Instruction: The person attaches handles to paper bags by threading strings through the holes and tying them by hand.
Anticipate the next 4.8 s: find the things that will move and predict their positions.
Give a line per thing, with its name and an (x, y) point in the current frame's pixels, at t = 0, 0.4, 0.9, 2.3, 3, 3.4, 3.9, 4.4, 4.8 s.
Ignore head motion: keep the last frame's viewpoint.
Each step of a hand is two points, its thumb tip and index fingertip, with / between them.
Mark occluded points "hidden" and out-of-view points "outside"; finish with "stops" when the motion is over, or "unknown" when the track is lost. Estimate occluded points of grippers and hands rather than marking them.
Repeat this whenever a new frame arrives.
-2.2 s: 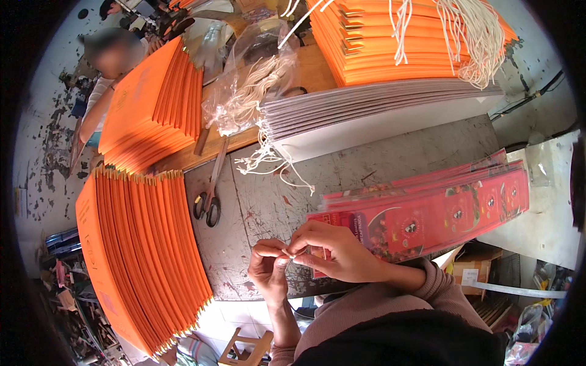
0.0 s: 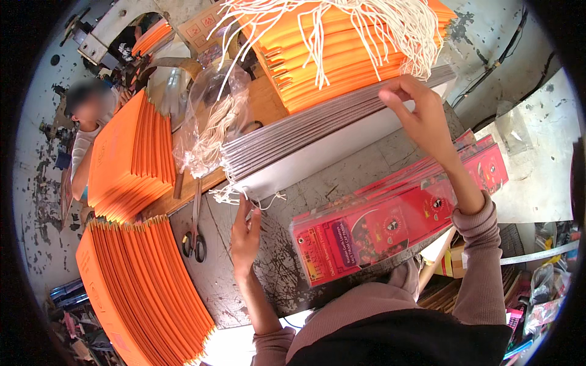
red printed paper bag: (405, 221) (405, 221) (407, 217) (407, 217) (401, 225) (400, 225) (398, 227) stops
white handle string: hidden (389, 86) hidden (377, 225) (374, 260) (375, 259) (373, 265) (367, 269) (368, 271)
left hand: (257, 210)/(243, 194) (244, 244)/(234, 228) (322, 272)/(303, 265) (316, 285)/(312, 290) (306, 296)/(302, 300) (308, 296)/(305, 285) (305, 300)/(301, 283) (302, 298)/(301, 288) (298, 297)/(299, 285)
right hand: (382, 98)/(389, 93) (401, 141)/(399, 137) unknown

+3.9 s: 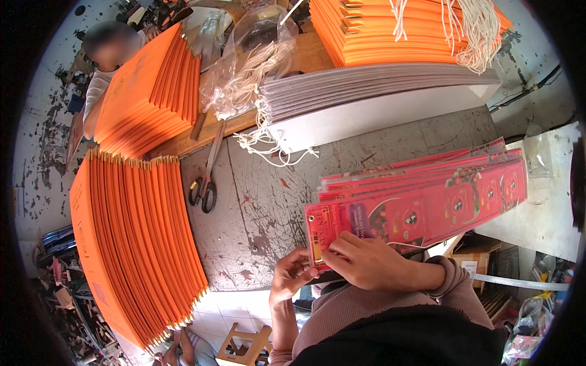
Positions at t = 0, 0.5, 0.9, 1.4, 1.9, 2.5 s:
left hand: (315, 272)/(315, 253) (313, 270)/(314, 258) (309, 268)/(313, 255) (315, 262)/(314, 250) (279, 243)/(285, 244) (318, 262)/(322, 254)
right hand: (340, 269)/(325, 252) (329, 273)/(317, 258) (318, 278)/(312, 267) (319, 272)/(317, 261) (337, 267)/(344, 254) (331, 267)/(331, 254)

